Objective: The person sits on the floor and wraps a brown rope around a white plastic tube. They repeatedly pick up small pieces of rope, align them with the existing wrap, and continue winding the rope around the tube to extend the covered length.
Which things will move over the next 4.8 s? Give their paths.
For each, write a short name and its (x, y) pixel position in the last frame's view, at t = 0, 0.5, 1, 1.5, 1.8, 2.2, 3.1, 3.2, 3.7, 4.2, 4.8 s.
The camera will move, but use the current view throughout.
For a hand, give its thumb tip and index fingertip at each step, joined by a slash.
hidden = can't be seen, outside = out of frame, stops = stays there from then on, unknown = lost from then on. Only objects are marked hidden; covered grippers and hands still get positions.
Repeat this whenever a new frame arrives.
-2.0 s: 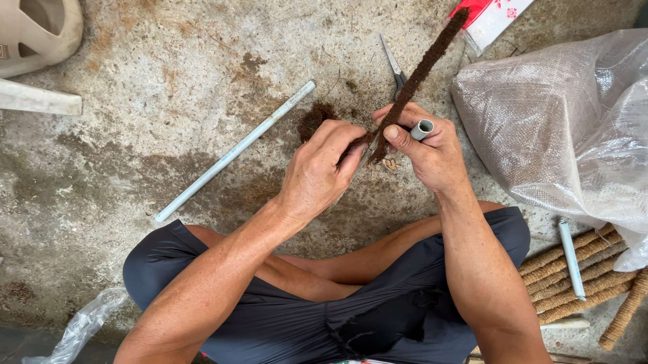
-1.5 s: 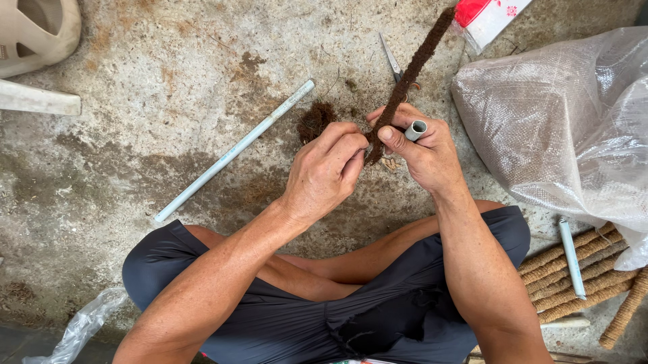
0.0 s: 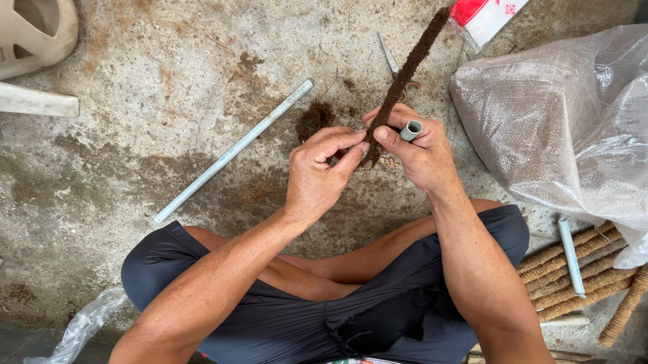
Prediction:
small tuft of brown fiber: (337, 158) (336, 159) (336, 160) (335, 150) (335, 149) (363, 166) (369, 167) (369, 168) (370, 166) (365, 166) (364, 162)

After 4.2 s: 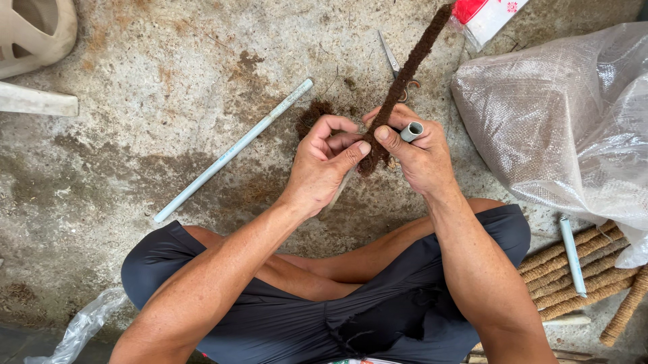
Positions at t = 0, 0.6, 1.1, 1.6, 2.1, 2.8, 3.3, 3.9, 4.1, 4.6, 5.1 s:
stick wrapped in dark brown fiber: (399, 87) (399, 87) (398, 87) (394, 88) (394, 90) (397, 94) (401, 86) (402, 90) (403, 91) (397, 94) (404, 100)
left hand: (361, 147)/(357, 134) (364, 146)/(363, 136) (364, 147)/(363, 136) (363, 144)/(362, 138) (361, 141)/(363, 143) (364, 146)/(369, 143) (361, 141)/(369, 135) (359, 143)/(369, 133) (357, 144)/(367, 132) (355, 147)/(362, 138) (361, 142)/(369, 146)
right hand: (377, 134)/(369, 125) (375, 131)/(367, 121) (375, 131)/(368, 121) (372, 133)/(364, 121) (371, 134)/(364, 124) (376, 141)/(366, 134) (397, 131)/(387, 124) (387, 152)/(389, 129) (381, 158)/(387, 134) (369, 154)/(380, 137) (370, 148)/(396, 145)

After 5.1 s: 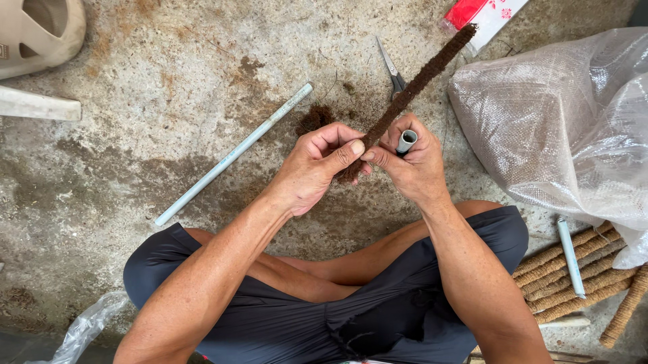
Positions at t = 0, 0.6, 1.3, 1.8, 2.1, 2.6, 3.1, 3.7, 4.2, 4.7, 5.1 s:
stick wrapped in dark brown fiber: (400, 103) (406, 101) (365, 93) (368, 144) (377, 172) (400, 205) (371, 100) (361, 149) (383, 204) (388, 96) (381, 110)
short gray plastic tube: (406, 142) (401, 149) (366, 190) (387, 204) (415, 160) (432, 139) (375, 165) (377, 193) (402, 154) (392, 137) (353, 178)
left hand: (358, 145)/(366, 149) (362, 144)/(366, 140) (331, 123)/(329, 108) (341, 159)/(346, 149) (350, 179)/(351, 178) (359, 199)/(361, 197) (333, 127)/(334, 124) (332, 157)/(336, 157) (345, 197)/(343, 198) (344, 131)/(349, 128) (343, 136)/(342, 129)
right hand: (367, 151)/(393, 148) (369, 156)/(388, 153) (350, 178)/(372, 185) (367, 166)/(383, 182) (384, 144)/(412, 156) (387, 152)/(420, 155) (350, 165)/(365, 180) (352, 168)/(368, 177) (368, 169)/(396, 165) (362, 143)/(377, 153) (347, 171)/(357, 174)

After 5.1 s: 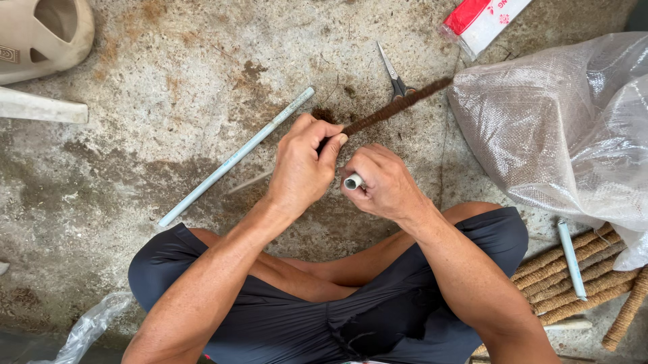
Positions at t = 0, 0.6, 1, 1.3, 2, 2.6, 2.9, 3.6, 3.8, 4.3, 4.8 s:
stick wrapped in dark brown fiber: (380, 115) (350, 169) (383, 216) (423, 161) (414, 118) (421, 116) (414, 108) (409, 109) (409, 108) (393, 93) (404, 108)
short gray plastic tube: (353, 182) (362, 189) (381, 172) (399, 147) (398, 145) (407, 146) (406, 139) (401, 141) (400, 140) (401, 142) (406, 156)
left hand: (343, 141)/(342, 134) (329, 173)/(340, 173) (347, 203)/(348, 203) (361, 174)/(358, 176) (359, 151)/(359, 150) (357, 150)/(363, 141) (372, 165)/(364, 136) (362, 156)/(362, 143) (360, 150)/(358, 142) (353, 147)/(355, 141) (351, 161)/(353, 154)
right hand: (347, 176)/(357, 178) (357, 183)/(363, 178) (360, 194)/(377, 188) (377, 168)/(387, 161) (375, 155)/(368, 142) (381, 154)/(375, 148) (380, 144)/(375, 134) (374, 145)/(370, 137) (375, 144)/(371, 140) (379, 151)/(373, 132) (377, 166)/(364, 146)

